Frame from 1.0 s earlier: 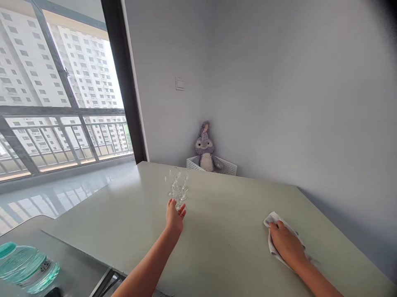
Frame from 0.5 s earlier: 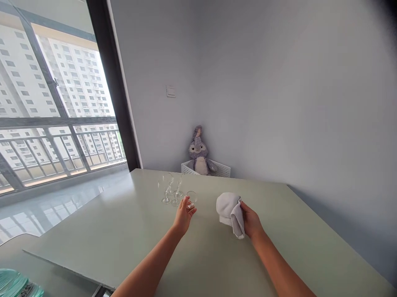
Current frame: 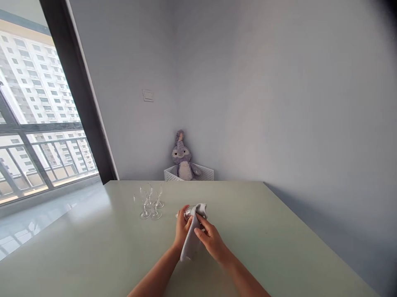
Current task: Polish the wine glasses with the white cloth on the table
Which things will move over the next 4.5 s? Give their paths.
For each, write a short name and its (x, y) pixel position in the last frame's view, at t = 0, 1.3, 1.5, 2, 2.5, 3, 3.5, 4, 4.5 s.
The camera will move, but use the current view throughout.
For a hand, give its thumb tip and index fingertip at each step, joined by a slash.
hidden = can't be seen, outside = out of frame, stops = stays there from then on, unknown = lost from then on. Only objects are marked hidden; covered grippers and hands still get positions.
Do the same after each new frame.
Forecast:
white cloth: (194, 229) (201, 231) (203, 230) (205, 229) (210, 218) (214, 205) (209, 216) (189, 217) (192, 226)
clear wine glass: (190, 213) (193, 216) (197, 222) (197, 222) (198, 227) (191, 211) (200, 215) (195, 209) (175, 209)
left hand: (193, 214)/(190, 207) (194, 226)/(197, 211) (200, 226)/(204, 219) (196, 222)/(197, 216) (198, 226)/(201, 235) (191, 215)/(195, 218) (198, 225)/(201, 217) (193, 221)/(194, 222) (180, 206)/(174, 200)
right hand: (196, 229)/(193, 213) (204, 229)/(200, 228) (201, 233)/(199, 233) (208, 219)/(204, 223) (211, 227)/(211, 228) (212, 224)/(205, 207) (207, 195)/(203, 208) (195, 221)/(186, 221) (198, 223)/(193, 225)

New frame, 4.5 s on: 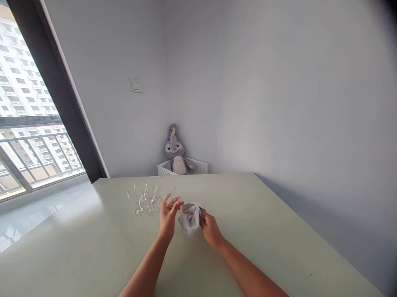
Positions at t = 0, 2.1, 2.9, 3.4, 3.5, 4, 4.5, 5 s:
white cloth: (190, 219) (183, 245) (210, 220) (207, 222) (199, 223) (201, 227) (202, 222) (197, 226)
clear wine glass: (172, 204) (247, 189) stops
clear wine glass: (151, 203) hidden (176, 199) (187, 208) (186, 209) (192, 211) (195, 215) (192, 211)
right hand: (195, 216)/(190, 218) (183, 230)/(181, 223) (219, 206)/(219, 208) (212, 210)/(207, 210) (204, 217)/(197, 211) (201, 218)/(200, 225) (200, 225)/(200, 227) (204, 216)/(201, 220)

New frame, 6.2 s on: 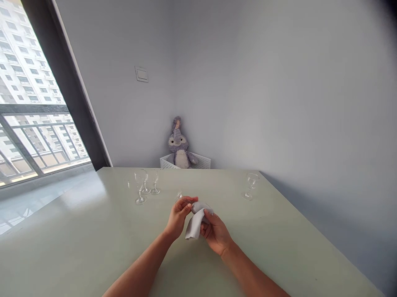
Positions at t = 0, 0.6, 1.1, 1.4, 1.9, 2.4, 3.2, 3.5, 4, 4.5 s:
white cloth: (197, 221) (194, 221) (205, 210) (216, 196) (204, 212) (208, 213) (207, 201) (211, 201) (201, 210) (195, 239)
clear wine glass: (192, 204) (191, 203) (188, 201) (180, 197) (195, 206) (197, 212) (206, 210) (206, 208) (190, 200) (170, 192)
left hand: (191, 204)/(193, 200) (191, 203)/(194, 200) (188, 199)/(190, 200) (174, 193)/(176, 195) (197, 208)/(201, 209) (198, 212)/(201, 207) (205, 217)/(203, 207) (202, 213)/(202, 206) (194, 206)/(196, 201) (179, 196)/(173, 191)
right hand: (205, 209)/(201, 214) (207, 209)/(199, 213) (199, 220)/(196, 219) (210, 209)/(206, 198) (207, 205)/(202, 205) (214, 201)/(207, 205) (214, 205)/(211, 195) (224, 199)/(217, 206) (199, 218)/(192, 212) (194, 240)/(188, 235)

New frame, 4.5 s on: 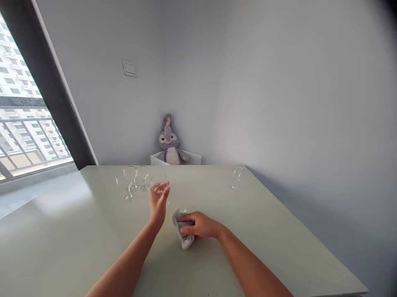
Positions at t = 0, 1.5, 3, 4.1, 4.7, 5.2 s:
white cloth: (184, 229) (184, 236) (205, 208) (181, 218) (186, 220) (187, 217)
clear wine glass: (159, 185) (226, 176) stops
clear wine glass: (144, 179) (144, 179) (170, 181) (176, 202) (181, 201) (181, 199)
left hand: (169, 188)/(163, 185) (166, 193)/(164, 192) (162, 181)/(165, 182) (178, 194)/(186, 196) (183, 203)/(187, 192) (182, 200)/(187, 192)
right hand: (183, 228)/(178, 225) (222, 185)/(221, 188) (213, 186)/(209, 191) (179, 218)/(178, 223) (194, 200)/(186, 205) (193, 202)/(188, 207)

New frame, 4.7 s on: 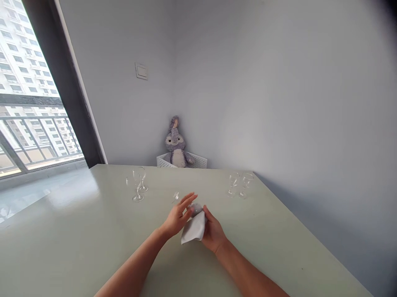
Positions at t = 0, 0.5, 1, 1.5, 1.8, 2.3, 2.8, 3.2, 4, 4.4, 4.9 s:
white cloth: (194, 225) (197, 223) (198, 220) (196, 215) (198, 206) (193, 207) (204, 211) (211, 203) (200, 215) (192, 210) (187, 232)
clear wine glass: (190, 205) (190, 204) (190, 204) (186, 205) (181, 201) (184, 208) (193, 211) (198, 206) (199, 204) (183, 192) (197, 203)
left hand: (193, 209)/(196, 197) (191, 206)/(196, 197) (195, 208)/(200, 200) (188, 199)/(195, 202) (176, 193)/(182, 196) (188, 205)/(191, 203) (189, 208)/(194, 202) (190, 208)/(193, 197) (193, 217)/(196, 208) (183, 201)/(186, 202) (188, 208)/(192, 197)
right hand: (204, 206)/(195, 210) (202, 207)/(197, 212) (206, 204)/(198, 208) (193, 222)/(191, 222) (202, 213)/(196, 202) (192, 222)/(187, 205) (211, 199)/(199, 202) (205, 205)/(205, 201) (196, 216)/(190, 207) (192, 228)/(182, 216) (196, 217)/(195, 206)

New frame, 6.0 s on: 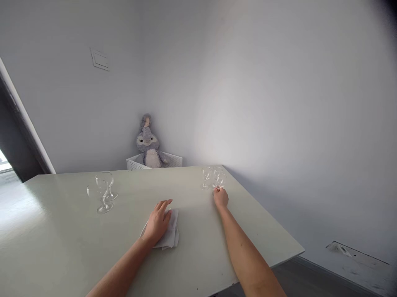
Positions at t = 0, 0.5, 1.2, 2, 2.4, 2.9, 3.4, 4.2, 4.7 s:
white cloth: (166, 230) (166, 230) (156, 231) (180, 210) (171, 217) (180, 219) (172, 228) (172, 220) (171, 224)
clear wine glass: (99, 196) (99, 196) (99, 195) (156, 200) (158, 202) (176, 195) (166, 205) stops
left hand: (168, 211)/(172, 201) (139, 201)/(137, 197) (115, 196)/(91, 198) (162, 205)/(153, 192) (164, 208)/(161, 194) (164, 205)/(165, 200) (162, 201)/(165, 200) (162, 200)/(169, 205) (163, 201)/(169, 200)
right hand: (216, 189)/(215, 189) (221, 192)/(225, 187) (154, 263)/(152, 244) (184, 204)/(180, 201) (168, 221)/(167, 203) (183, 200)/(180, 199) (173, 212)/(169, 208) (168, 222)/(165, 214) (169, 217)/(166, 210)

